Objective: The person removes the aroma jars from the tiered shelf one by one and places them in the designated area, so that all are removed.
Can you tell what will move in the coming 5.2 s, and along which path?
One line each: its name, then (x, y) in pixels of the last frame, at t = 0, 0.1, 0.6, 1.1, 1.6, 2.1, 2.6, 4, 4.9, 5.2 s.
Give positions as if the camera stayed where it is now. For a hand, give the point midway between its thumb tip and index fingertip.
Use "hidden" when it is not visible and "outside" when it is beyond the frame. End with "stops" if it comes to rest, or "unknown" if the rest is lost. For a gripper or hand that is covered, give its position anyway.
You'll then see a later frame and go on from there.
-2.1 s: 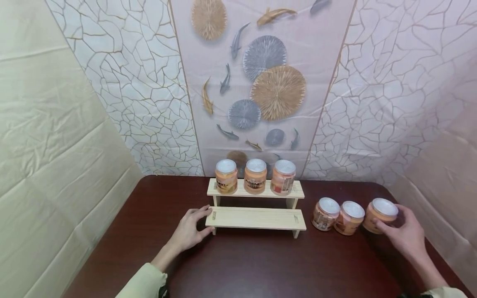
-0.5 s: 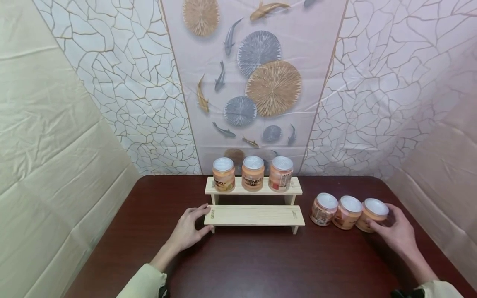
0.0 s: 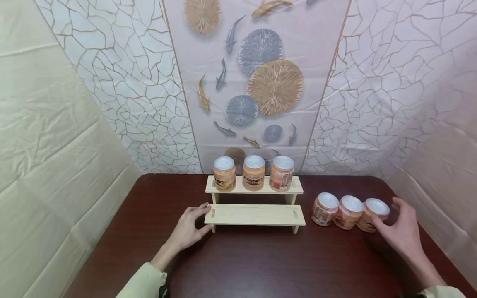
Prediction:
orange aroma jar with white lid and red label: (282, 173) (282, 173) (282, 173) (282, 173) (282, 173) (285, 175) (299, 184) (328, 213) (333, 225) (333, 227)
right hand: (384, 206) (378, 200) (318, 180) (292, 171) (286, 169) (289, 170) (304, 179) (335, 211) (339, 221) (338, 221)

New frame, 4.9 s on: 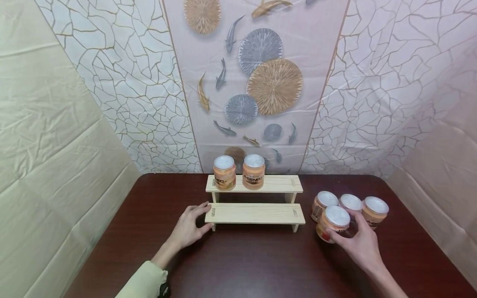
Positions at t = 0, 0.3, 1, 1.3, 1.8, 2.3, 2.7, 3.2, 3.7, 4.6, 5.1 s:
right hand: (339, 219) (338, 219) (336, 220) (335, 221) (338, 219) (310, 194) (281, 183) (269, 176) (262, 171) stops

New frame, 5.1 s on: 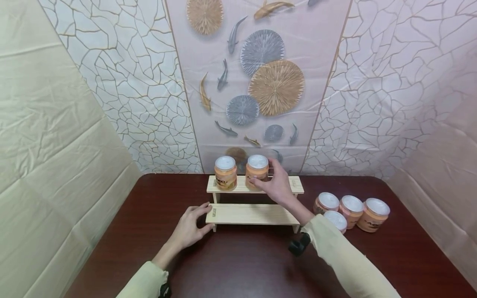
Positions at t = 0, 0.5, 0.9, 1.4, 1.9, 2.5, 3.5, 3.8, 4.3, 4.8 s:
orange aroma jar with white lid and dark label: (256, 172) (268, 171) (280, 169) (301, 171) (321, 178) (339, 185) (362, 199) (366, 204) (367, 212) (367, 217)
right hand: (262, 169) (273, 168) (285, 167) (306, 168) (326, 174) (346, 181) (369, 194) (373, 201) (375, 211) (374, 214)

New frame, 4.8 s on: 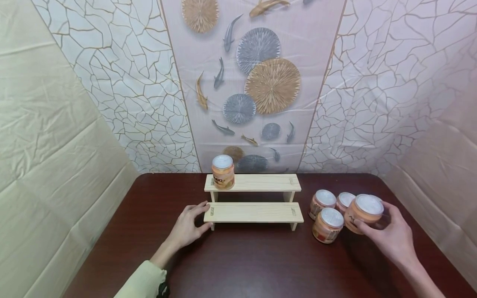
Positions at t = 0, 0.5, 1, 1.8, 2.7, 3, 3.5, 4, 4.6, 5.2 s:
orange aroma jar with white lid and dark label: (363, 214) (360, 222) (358, 226) (355, 229) stops
right hand: (370, 211) (369, 220) (365, 224) (361, 228) (361, 211) (322, 192) (268, 176) (250, 172) (234, 169) (230, 168)

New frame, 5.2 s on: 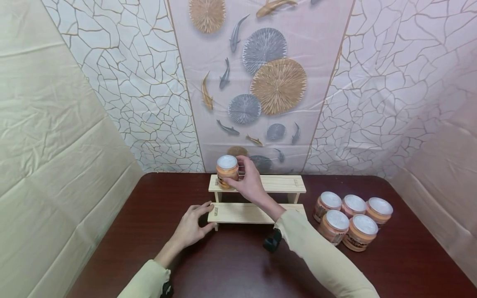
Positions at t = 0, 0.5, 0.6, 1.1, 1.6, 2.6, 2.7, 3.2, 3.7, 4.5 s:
orange aroma jar with white lid and yellow label: (227, 172) (227, 172) (227, 172) (230, 173) (235, 171) (273, 167) (278, 167) (304, 169) (332, 172) (369, 183)
right hand: (234, 168) (232, 168) (232, 168) (235, 168) (241, 167) (278, 163) (283, 163) (310, 163) (339, 166) (377, 178)

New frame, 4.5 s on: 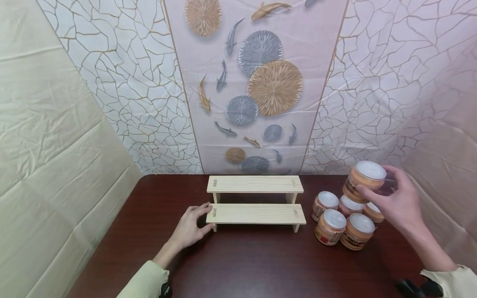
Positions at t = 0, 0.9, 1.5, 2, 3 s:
orange aroma jar with white lid and yellow label: (364, 182) (393, 203) (401, 215) (399, 224) (389, 233)
right hand: (373, 177) (400, 199) (410, 213) (410, 221) (399, 229)

